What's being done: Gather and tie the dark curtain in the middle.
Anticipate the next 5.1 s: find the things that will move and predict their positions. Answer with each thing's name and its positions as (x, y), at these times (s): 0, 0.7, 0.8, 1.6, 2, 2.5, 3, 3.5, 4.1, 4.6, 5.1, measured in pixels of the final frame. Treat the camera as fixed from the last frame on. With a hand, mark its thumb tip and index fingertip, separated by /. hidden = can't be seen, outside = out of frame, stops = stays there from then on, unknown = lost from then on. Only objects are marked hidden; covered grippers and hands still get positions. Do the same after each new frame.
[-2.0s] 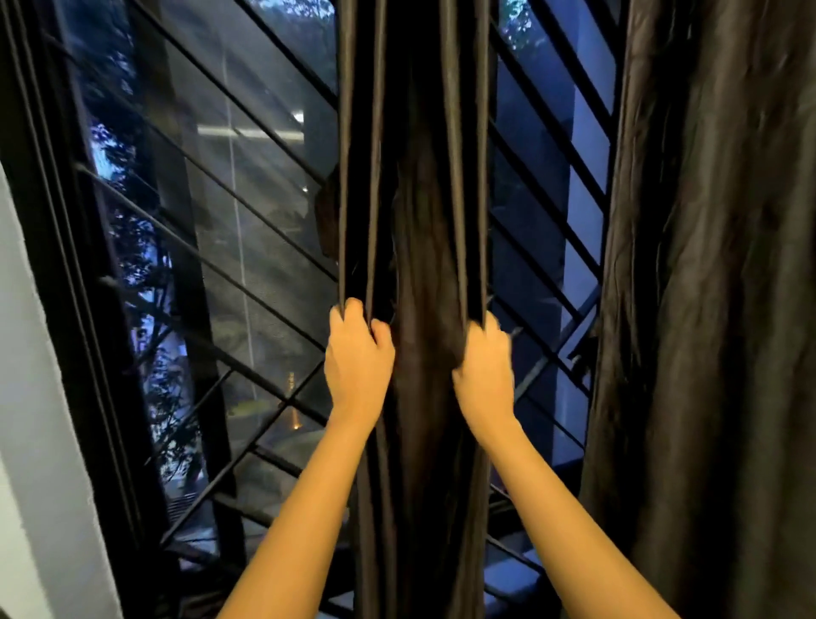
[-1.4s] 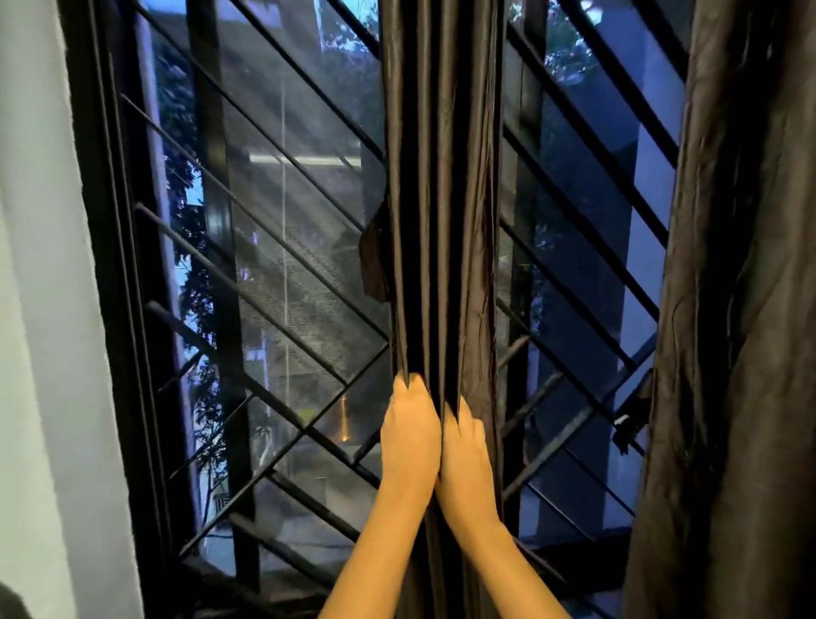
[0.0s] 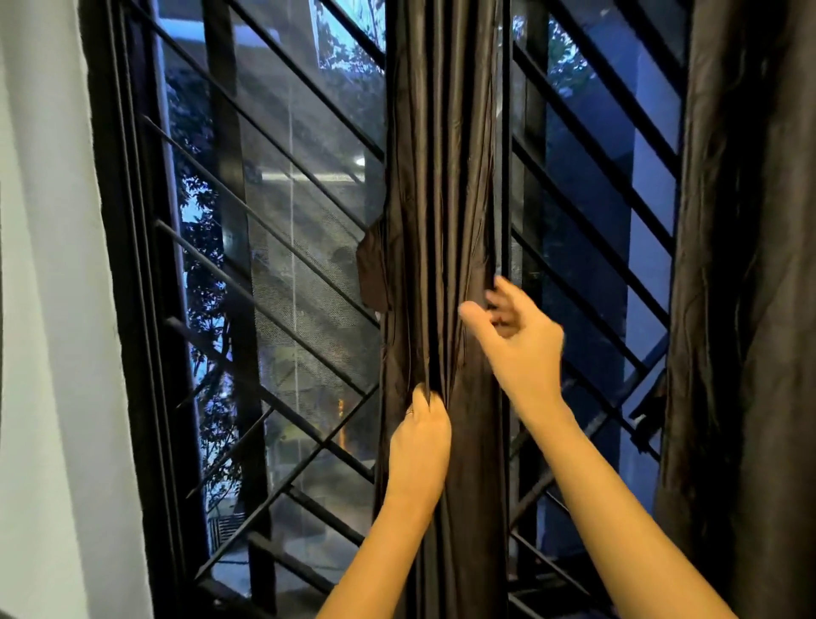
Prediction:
dark brown curtain: (440, 306) (451, 278) (456, 271) (474, 261) (476, 256) (472, 266) (469, 274) (458, 303) (454, 305) (459, 313) (454, 317)
brown fabric tie with white tag: (371, 265) (371, 265) (371, 265) (435, 229) (451, 229) (439, 246) (435, 252) (441, 249) (444, 246) (439, 250) (443, 240)
left hand: (441, 465)/(439, 437) (465, 418)/(464, 432) (419, 357)/(428, 373) (435, 263)/(436, 254) (438, 269)/(442, 248) (414, 263)/(422, 255) (413, 262)/(426, 265) (432, 254)/(436, 266) (435, 253)/(435, 274) (433, 262)/(443, 260) (442, 251)/(440, 249)
right hand: (466, 306)/(491, 278) (458, 273)/(460, 285) (463, 272)/(466, 280) (466, 269)/(467, 274) (457, 278)/(451, 288) (457, 298)/(451, 304) (499, 243)/(505, 230) (458, 251)/(457, 250) (454, 282)/(461, 288) (446, 262)/(442, 259) (438, 254)/(433, 262)

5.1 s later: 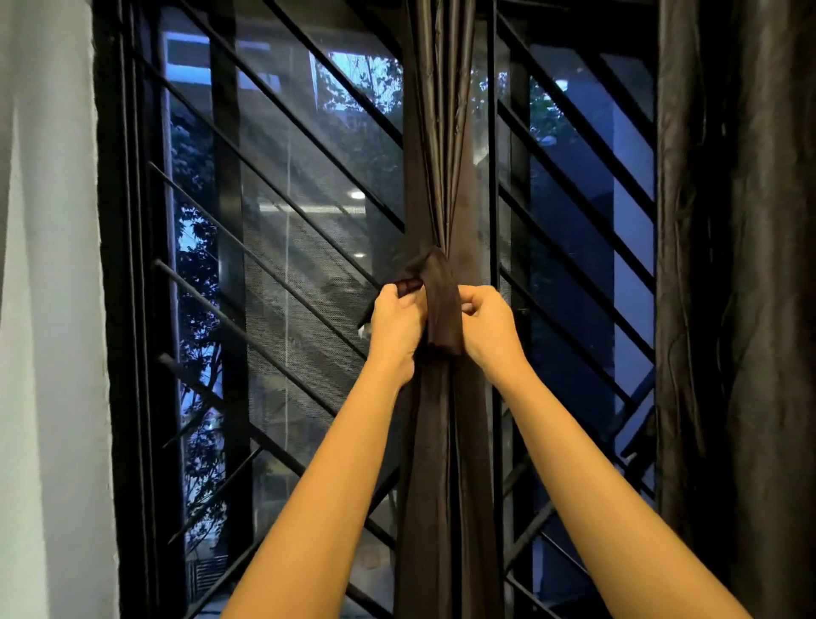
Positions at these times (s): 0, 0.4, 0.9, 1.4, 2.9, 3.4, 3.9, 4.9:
dark brown curtain: (446, 357) (440, 359) (441, 359) (444, 358) (452, 308) (450, 305) (446, 300) (458, 293)
brown fabric tie with white tag: (435, 283) (436, 281) (432, 276) (440, 274) (447, 253) stops
left hand: (435, 293)/(432, 290) (436, 295)/(444, 289) (431, 292)/(433, 287) (442, 294)/(454, 308) (418, 248)/(437, 263) (437, 260)/(462, 277) (425, 259)/(430, 266) (437, 274)/(439, 260)
right hand: (431, 297)/(426, 304) (436, 295)/(432, 298) (431, 304)/(426, 303) (445, 305)/(440, 306) (462, 258)/(463, 255) (449, 263)/(449, 269) (452, 267)/(444, 271) (457, 267)/(451, 278)

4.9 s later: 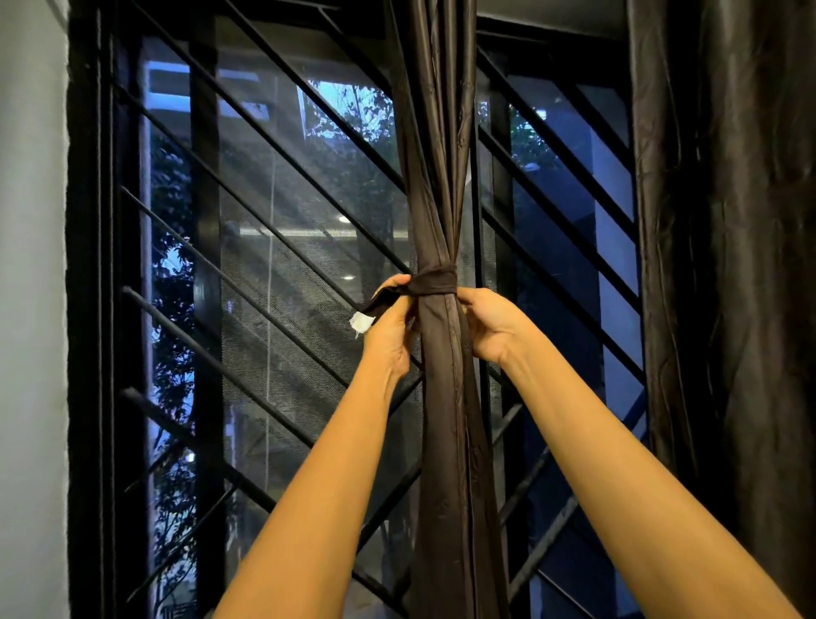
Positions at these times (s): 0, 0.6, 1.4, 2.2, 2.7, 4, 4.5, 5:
dark brown curtain: (441, 319) (448, 323) (442, 323) (449, 329) (423, 361) stops
brown fabric tie with white tag: (431, 282) (442, 281) (442, 281) (453, 266) (444, 262) (430, 292) (426, 286) (431, 280)
left hand: (420, 299)/(420, 285) (446, 317)/(444, 291) (469, 333)/(421, 310) (467, 328)/(435, 294) (431, 287)/(433, 277) (416, 284)/(425, 279) (409, 297)/(418, 288) (414, 299)/(422, 292)
right hand: (439, 292)/(433, 303) (448, 291)/(450, 286) (450, 283)/(451, 294) (464, 264)/(464, 276) (457, 271)/(464, 273) (428, 312)/(422, 311) (442, 292)/(443, 306) (465, 270)/(454, 304)

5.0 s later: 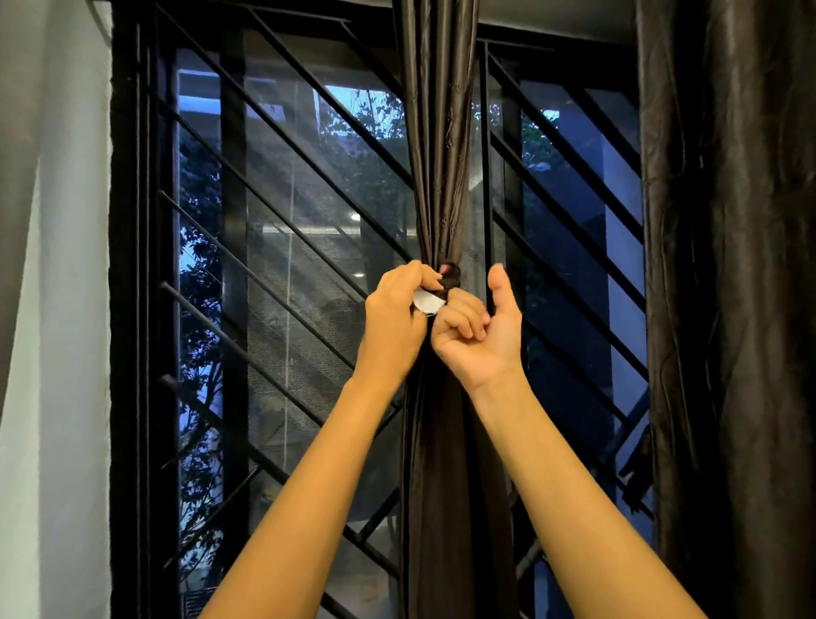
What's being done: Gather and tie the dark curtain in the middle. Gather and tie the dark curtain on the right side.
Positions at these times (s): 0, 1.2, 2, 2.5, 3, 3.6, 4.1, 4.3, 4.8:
brown fabric tie with white tag: (445, 279) (431, 284) (424, 289) (425, 291) (447, 287) stops
dark brown curtain: (733, 306) (733, 306) (733, 306) (733, 306) (733, 306) (733, 306) outside (815, 284) (783, 274)
left hand: (429, 297)/(436, 290) (434, 304)/(424, 310) (422, 330)/(421, 334) (422, 338)/(424, 352) (457, 317)/(427, 313) (706, 334)/(678, 314) (733, 273)/(675, 257) (712, 264)/(661, 253) (635, 258)/(635, 258)
right hand: (476, 271)/(467, 302) (442, 271)/(439, 262) (433, 249)/(430, 246) (436, 229)/(434, 227) (490, 239)/(492, 225) (717, 319)/(740, 287) (691, 331)/(700, 322) (662, 324)/(660, 315) (762, 211)/outside

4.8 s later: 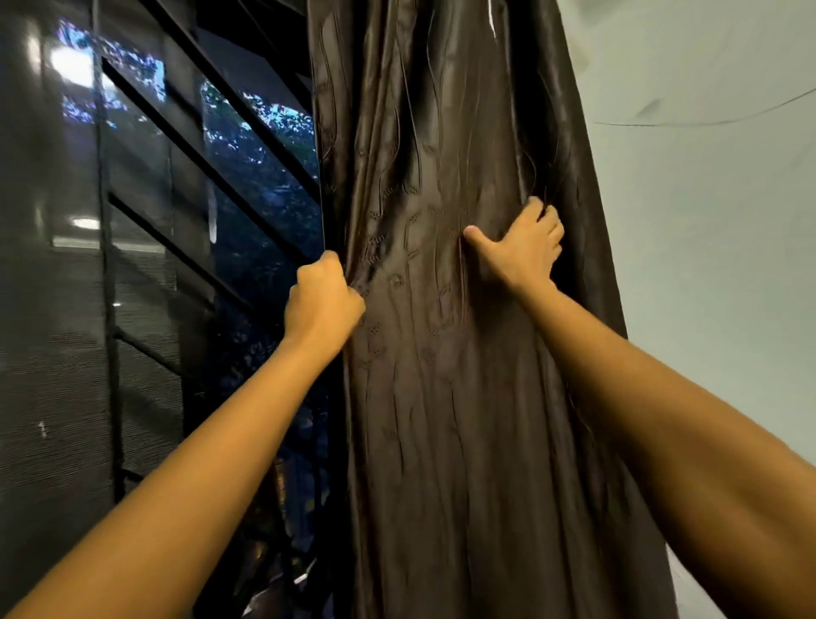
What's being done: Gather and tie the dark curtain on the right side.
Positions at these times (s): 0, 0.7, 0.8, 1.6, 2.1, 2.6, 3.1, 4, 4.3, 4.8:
dark brown curtain: (472, 306) (415, 269) (377, 262) (465, 256) (327, 255) (294, 266) (406, 336) (387, 450) (389, 488) (359, 518)
left hand: (340, 282)/(340, 282) (288, 182)/(260, 176) (256, 167)/(232, 169) (350, 184)/(336, 178) (210, 108)/(188, 101) (175, 88)/(154, 83) (291, 256)/(285, 246) (293, 434)/(271, 471) (296, 487)/(279, 519) (277, 588)/(279, 569)
right hand: (467, 229)/(533, 205) (329, 169)/(327, 154) (291, 158)/(299, 148) (471, 161)/(473, 159) (313, 12)/(308, 17) (286, 40)/(278, 31) (356, 253)/(352, 236) (312, 475)/(327, 461) (315, 534)/(329, 521) outside

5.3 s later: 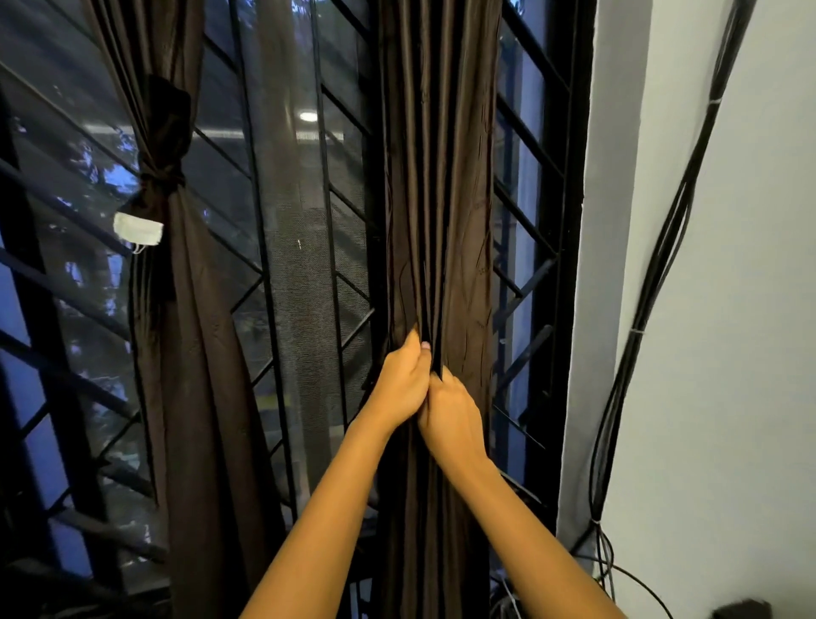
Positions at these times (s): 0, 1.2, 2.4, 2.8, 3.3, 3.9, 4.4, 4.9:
dark brown curtain: (439, 306) (441, 326) (448, 322) (445, 325) (452, 319) (457, 317) (460, 319) (451, 327)
left hand: (426, 342)/(430, 339) (447, 371)/(430, 349) (443, 380)/(444, 400) (432, 382)/(429, 383) (439, 399)/(444, 385) (403, 350)/(375, 330) (430, 363)/(425, 352) (435, 364)/(420, 351)
right hand: (426, 387)/(423, 370) (437, 397)/(424, 397) (430, 421)/(420, 401) (430, 454)/(413, 426) (426, 372)/(438, 364) (455, 368)/(459, 370) (441, 387)/(452, 383) (436, 409)/(438, 393)

